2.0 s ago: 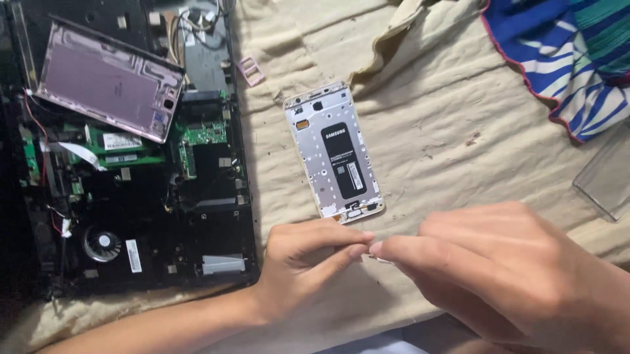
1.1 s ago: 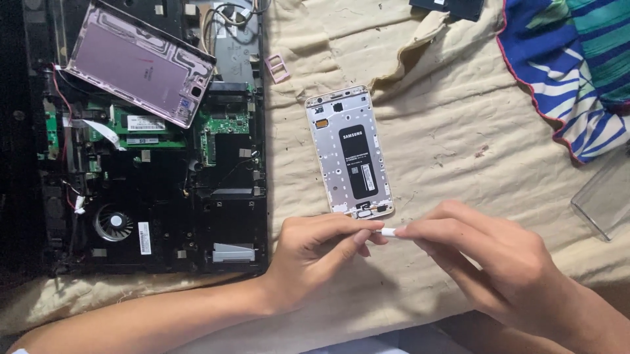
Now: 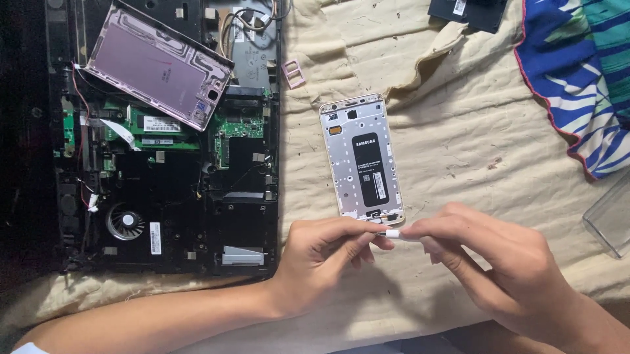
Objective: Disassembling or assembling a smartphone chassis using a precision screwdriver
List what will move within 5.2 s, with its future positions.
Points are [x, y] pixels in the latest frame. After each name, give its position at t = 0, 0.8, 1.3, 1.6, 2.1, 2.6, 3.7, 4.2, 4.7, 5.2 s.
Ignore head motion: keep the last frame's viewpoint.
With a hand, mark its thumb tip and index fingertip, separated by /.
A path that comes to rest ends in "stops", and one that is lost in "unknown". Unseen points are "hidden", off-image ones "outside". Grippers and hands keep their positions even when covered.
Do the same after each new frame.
white precision screwdriver: [415, 236] [423, 242] [427, 245] [433, 250] [408, 244] [385, 238] hidden hidden hidden hidden
left hand: [366, 243]/[385, 231] [372, 249]/[388, 237] [373, 252]/[390, 238] [380, 262]/[389, 208] [396, 324]/[396, 320] [378, 310]/[392, 300] [380, 308]/[384, 300] [375, 306]/[383, 298] stops
right hand: [431, 253]/[412, 235] [423, 262]/[411, 231] [419, 262]/[413, 240] [433, 270]/[427, 243] [426, 259]/[406, 231] [392, 264]/[370, 237] [382, 256]/[364, 240] [383, 256]/[362, 234] [384, 255]/[364, 236] [381, 262]/[366, 236]

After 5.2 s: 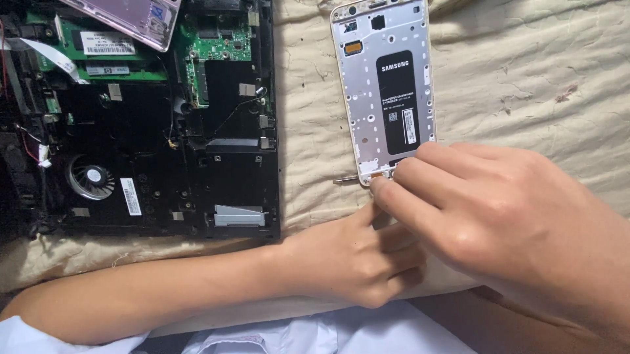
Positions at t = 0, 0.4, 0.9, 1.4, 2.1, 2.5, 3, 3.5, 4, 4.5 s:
white precision screwdriver: hidden [403, 174] hidden hidden [388, 190] [382, 210] [373, 204] [366, 195] hidden hidden
left hand: [398, 271]/[408, 262] [408, 268]/[415, 260] [402, 268]/[412, 261] [402, 268]/[411, 261] [400, 268]/[426, 262] [405, 248]/[438, 240] [402, 290]/[416, 271] [418, 285]/[445, 260] [396, 258]/[426, 253] [389, 262]/[408, 256]
right hand: [419, 226]/[401, 194] [442, 202]/[418, 172] [425, 226]/[395, 187] [419, 219]/[387, 183] [404, 216]/[387, 188] [393, 219]/[368, 184] [396, 231]/[364, 191] [392, 223]/[365, 183] [377, 232]/[347, 195] [383, 209]/[362, 183]

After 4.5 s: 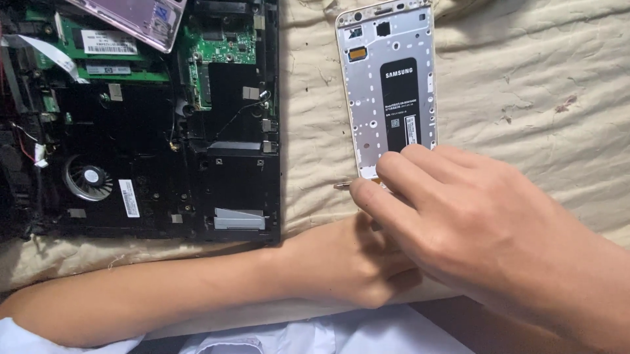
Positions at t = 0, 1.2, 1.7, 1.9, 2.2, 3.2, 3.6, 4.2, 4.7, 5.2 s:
left hand: [394, 267]/[413, 261] [421, 307]/[435, 303] unknown
right hand: [391, 216]/[371, 190] [410, 194]/[392, 163] [390, 177]/[406, 177] [387, 179]/[411, 182] [385, 179]/[411, 182] [399, 193]/[402, 184] [396, 190]/[398, 183] [404, 199]/[375, 170] [401, 190]/[379, 169] [376, 202]/[379, 181]

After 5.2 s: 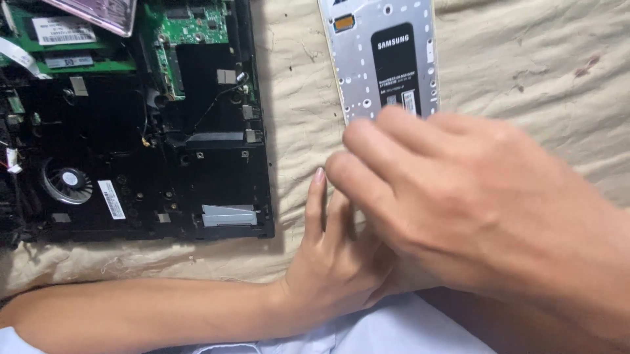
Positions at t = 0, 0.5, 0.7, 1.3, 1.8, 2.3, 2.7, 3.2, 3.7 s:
white precision screwdriver: hidden hidden [371, 181] hidden hidden hidden [339, 201] hidden hidden
left hand: [401, 247]/[403, 205] [395, 257]/[392, 213] [402, 265]/[408, 213] [415, 261]/[434, 202] [403, 270]/[427, 202] [412, 261]/[412, 197] [401, 250]/[412, 194] [407, 262]/[425, 241] [433, 264]/[445, 243]
right hand: [362, 189]/[364, 167] [404, 201]/[357, 170] [383, 210]/[360, 170] [359, 215]/[350, 199] [362, 197]/[345, 184] [365, 202]/[360, 197] [346, 210]/[317, 178] [379, 198]/[370, 185] [389, 201]/[369, 183]

